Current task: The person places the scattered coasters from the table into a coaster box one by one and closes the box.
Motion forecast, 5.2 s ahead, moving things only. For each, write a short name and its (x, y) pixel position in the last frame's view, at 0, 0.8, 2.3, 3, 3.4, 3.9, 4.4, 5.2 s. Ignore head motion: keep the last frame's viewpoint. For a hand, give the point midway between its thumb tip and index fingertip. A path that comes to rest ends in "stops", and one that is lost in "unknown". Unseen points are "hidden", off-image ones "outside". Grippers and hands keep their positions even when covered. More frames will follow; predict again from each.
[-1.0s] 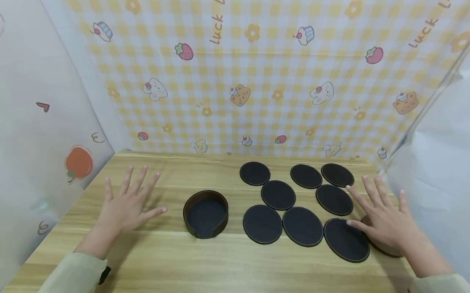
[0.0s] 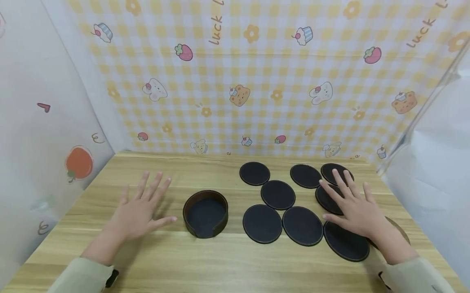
round black coaster: (262, 224) (262, 224) (262, 224) (261, 224) (262, 224) (260, 224) (257, 217) (229, 208)
left hand: (169, 198) (185, 207) (193, 210) stops
right hand: (320, 199) (293, 201) (259, 228) (259, 228) (259, 230) (259, 228) (254, 221) (226, 213)

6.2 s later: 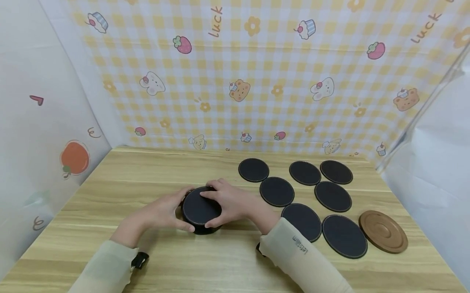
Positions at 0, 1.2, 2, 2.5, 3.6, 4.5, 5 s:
right hand: (200, 211) (216, 208) (262, 210) (286, 214) (296, 227) (297, 227) (294, 222)

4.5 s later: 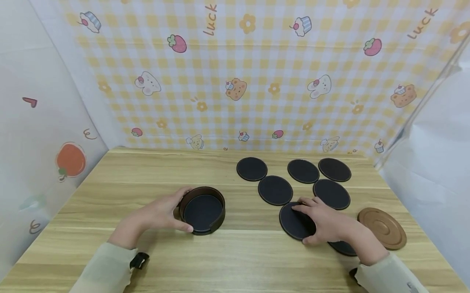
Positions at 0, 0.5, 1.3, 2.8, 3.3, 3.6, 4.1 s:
round black coaster: (298, 221) (296, 217) (278, 212) (225, 206) (207, 206) (203, 206) (199, 206)
right hand: (296, 226) (293, 221) (275, 216) (220, 211) (204, 211) (200, 211) (196, 211)

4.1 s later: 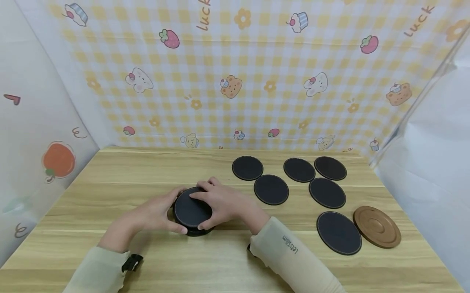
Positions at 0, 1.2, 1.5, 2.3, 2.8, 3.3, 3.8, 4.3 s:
right hand: (190, 213) (219, 203) (231, 199) (257, 192) (263, 192) stops

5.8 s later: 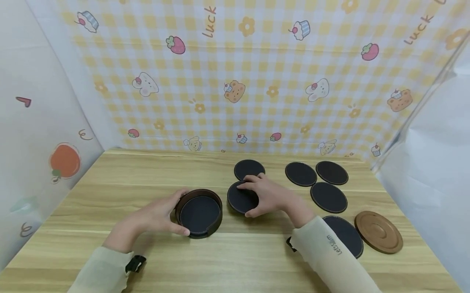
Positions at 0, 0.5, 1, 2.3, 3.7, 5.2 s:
round black coaster: (245, 197) (223, 200) (203, 206) (199, 214) stops
right hand: (239, 202) (217, 206) (198, 212) (203, 209) (245, 179) (246, 176)

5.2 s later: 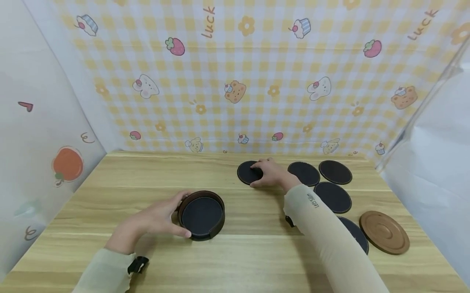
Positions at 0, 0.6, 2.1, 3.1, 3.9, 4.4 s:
round black coaster: (252, 173) (259, 175) (250, 187) (219, 199) (200, 208) (200, 209)
right hand: (248, 177) (255, 179) (247, 191) (216, 207) (199, 215) (198, 217)

